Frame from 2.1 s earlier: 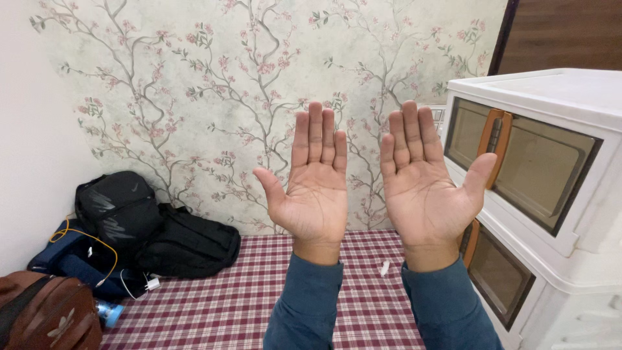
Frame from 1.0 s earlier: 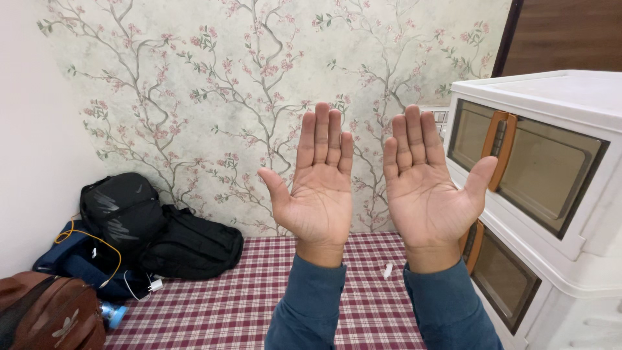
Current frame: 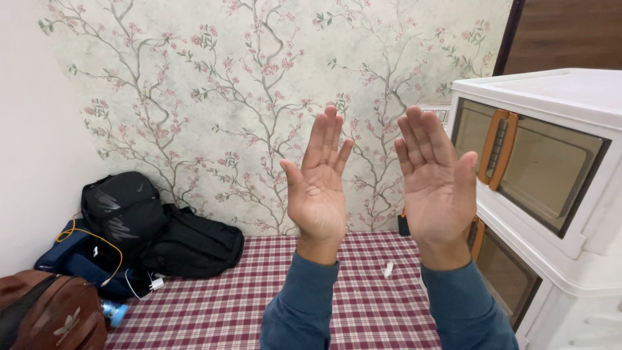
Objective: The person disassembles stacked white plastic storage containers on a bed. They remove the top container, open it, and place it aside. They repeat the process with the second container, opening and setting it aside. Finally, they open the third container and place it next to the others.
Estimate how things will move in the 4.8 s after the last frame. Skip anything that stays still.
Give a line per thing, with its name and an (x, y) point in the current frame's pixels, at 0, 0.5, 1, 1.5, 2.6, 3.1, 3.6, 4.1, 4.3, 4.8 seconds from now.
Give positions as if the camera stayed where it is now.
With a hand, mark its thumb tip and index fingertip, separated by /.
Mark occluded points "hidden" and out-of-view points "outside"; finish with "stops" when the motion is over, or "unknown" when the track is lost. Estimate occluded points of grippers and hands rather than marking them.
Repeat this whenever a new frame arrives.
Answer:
white folding storage box with orange handles: (556, 176) (556, 176) (556, 176) (556, 176) (556, 176) (587, 167) (553, 162) (528, 164) (525, 165) (545, 155)
white rectangular plastic lid: (564, 89) (564, 89) (564, 89) (564, 89) (564, 89) outside outside outside outside outside
left hand: (281, 162)/(321, 113) (340, 164)/(349, 124) (357, 167)/(347, 131) (356, 183)/(369, 156) outside outside outside outside outside outside
right hand: (474, 155)/(426, 113) (373, 164)/(388, 126) (372, 177)/(391, 132) (458, 193)/(430, 162) outside outside outside outside outside outside

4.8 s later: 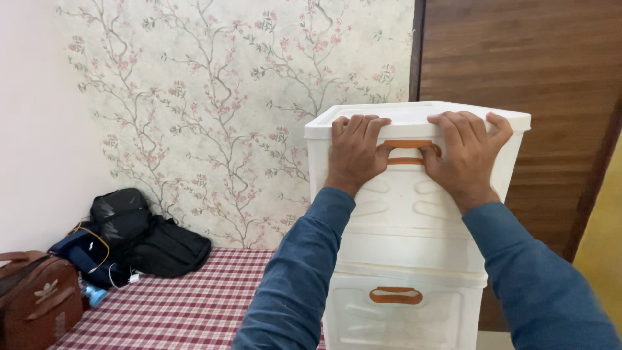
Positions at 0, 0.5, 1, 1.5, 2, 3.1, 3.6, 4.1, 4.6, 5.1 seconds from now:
white folding storage box with orange handles: (412, 189) (415, 194) (417, 210) (412, 194) (415, 194) (398, 170) (343, 164) (274, 192) (246, 232) (239, 303)
white rectangular plastic lid: (414, 115) (416, 120) (414, 139) (411, 130) (412, 130) (400, 104) (337, 103) (261, 141) (235, 189) (230, 260)
left hand: (389, 145)/(386, 124) (394, 150)/(389, 126) (403, 175)/(410, 144) (403, 162)/(411, 145) (416, 166)/(399, 135) (398, 143)/(379, 109) (332, 141)/(313, 109) (250, 172)/(235, 147) (206, 221)/(193, 202) (193, 287)/(189, 267)
right hand: (426, 142)/(434, 124) (427, 146)/(434, 121) (425, 172)/(430, 146) (398, 249)/(409, 232) (377, 276)/(386, 257) (351, 260)/(368, 230) (306, 253)/(317, 224) (246, 282)/(249, 249) (205, 317)/(201, 286) outside/(195, 348)

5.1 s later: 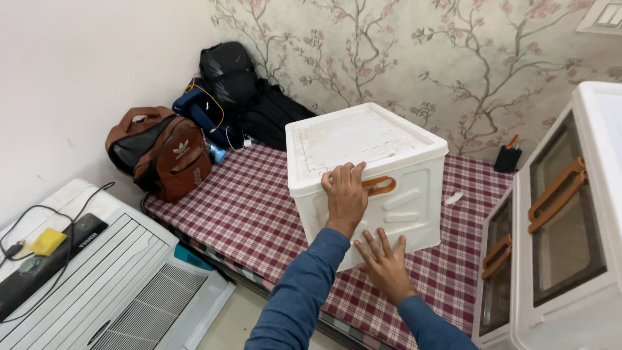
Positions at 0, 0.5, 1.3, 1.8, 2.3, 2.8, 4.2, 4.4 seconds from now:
white folding storage box with orange handles: (366, 190) (363, 193) (368, 210) (369, 205) (367, 202) (336, 189) (325, 181) (323, 183)
white rectangular plastic lid: (362, 144) (356, 158) (365, 183) (365, 182) (363, 181) (346, 170) (339, 170) (337, 173)
left hand: (363, 187)/(363, 164) (368, 197)/(371, 180) (386, 256)/(387, 226) (380, 246)/(381, 234) (380, 249)/(382, 232) (363, 228)/(368, 214) (322, 203)/(302, 199) (328, 208)/(305, 207)
right hand: (357, 269)/(356, 243) (371, 262)/(371, 241) (398, 225)/(392, 232) (400, 229)/(397, 234) (401, 227)/(397, 232) (393, 214)/(391, 220) (361, 220)/(374, 218) (372, 218)/(383, 216)

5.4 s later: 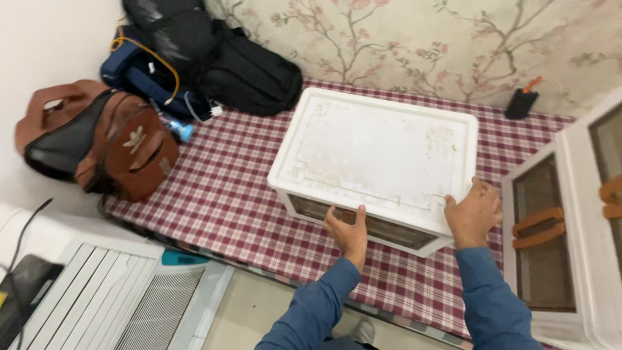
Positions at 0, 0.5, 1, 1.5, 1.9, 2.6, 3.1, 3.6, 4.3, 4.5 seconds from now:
white folding storage box with orange handles: (371, 177) (366, 179) (353, 173) (342, 165) (346, 163) (359, 171) (363, 167) (367, 168) (367, 170) (370, 172)
white rectangular plastic lid: (377, 156) (370, 156) (361, 153) (351, 148) (358, 149) (367, 153) (369, 152) (371, 149) (373, 150) (376, 151)
left hand: (362, 208)/(332, 208) (276, 180)/(266, 180) (272, 178)/(272, 179) (269, 168)/(270, 167) (276, 176)/(262, 170) (317, 194)/(303, 187) (346, 199)/(337, 195) (365, 203)/(356, 199) (371, 206)/(361, 200) (371, 203)/(365, 199)
right hand: (444, 197)/(472, 181) (304, 195)/(307, 179) (268, 192)/(268, 177) (265, 182)/(267, 168) (283, 189)/(284, 174) (337, 206)/(340, 189) (356, 210)/(358, 192) (370, 211)/(375, 194) (379, 207)/(382, 192) (379, 207)/(382, 192)

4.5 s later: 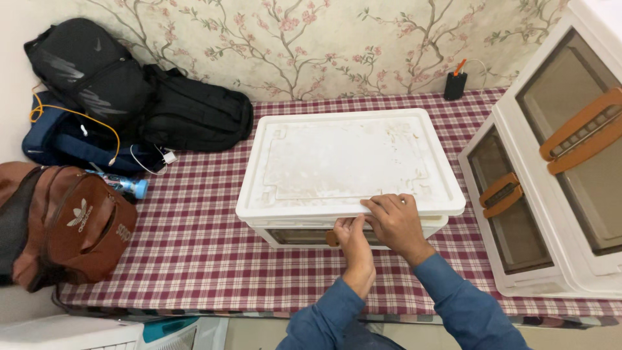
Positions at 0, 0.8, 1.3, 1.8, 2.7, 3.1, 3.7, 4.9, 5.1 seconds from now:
left hand: (357, 215)/(349, 211) (327, 218)/(336, 214) (318, 226)/(328, 221) (275, 225)/(235, 219) (270, 218)/(261, 213) (266, 217)/(262, 211) (272, 219)/(262, 213) (356, 208)/(350, 202) (359, 203)/(364, 201)
right hand: (366, 217)/(365, 202) (338, 224)/(328, 208) (341, 221)/(332, 209) (284, 228)/(283, 212) (279, 223)/(281, 211) (281, 223)/(284, 211) (281, 220)/(283, 206) (378, 211)/(374, 195) (383, 211)/(378, 195)

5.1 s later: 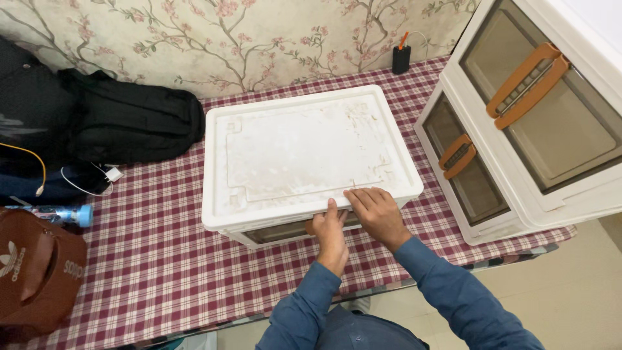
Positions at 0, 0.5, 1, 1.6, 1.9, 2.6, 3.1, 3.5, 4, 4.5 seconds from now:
white folding storage box with orange handles: (311, 175) (311, 177) (311, 183) (311, 195) stops
white rectangular plastic lid: (306, 155) (307, 155) (306, 151) (312, 155) (309, 150) (267, 119) (151, 169) (96, 237) (127, 232) (155, 241)
left hand: (332, 201)/(336, 197) (330, 200)/(333, 199) (360, 196)/(357, 191) (356, 189)/(357, 183) (356, 187)/(351, 180) (325, 181)/(325, 176) (231, 216)/(233, 205) (164, 269)/(171, 256) (124, 326)/(115, 320) (160, 308)/(148, 309)
right hand: (357, 205)/(350, 190) (381, 203)/(377, 187) (391, 191)/(387, 176) (389, 196)/(387, 183) (411, 173)/(418, 162) (391, 162)/(380, 154) (298, 174)/(287, 170) (240, 199)/(233, 197) (245, 174)/(240, 170) (230, 205)/(227, 209)

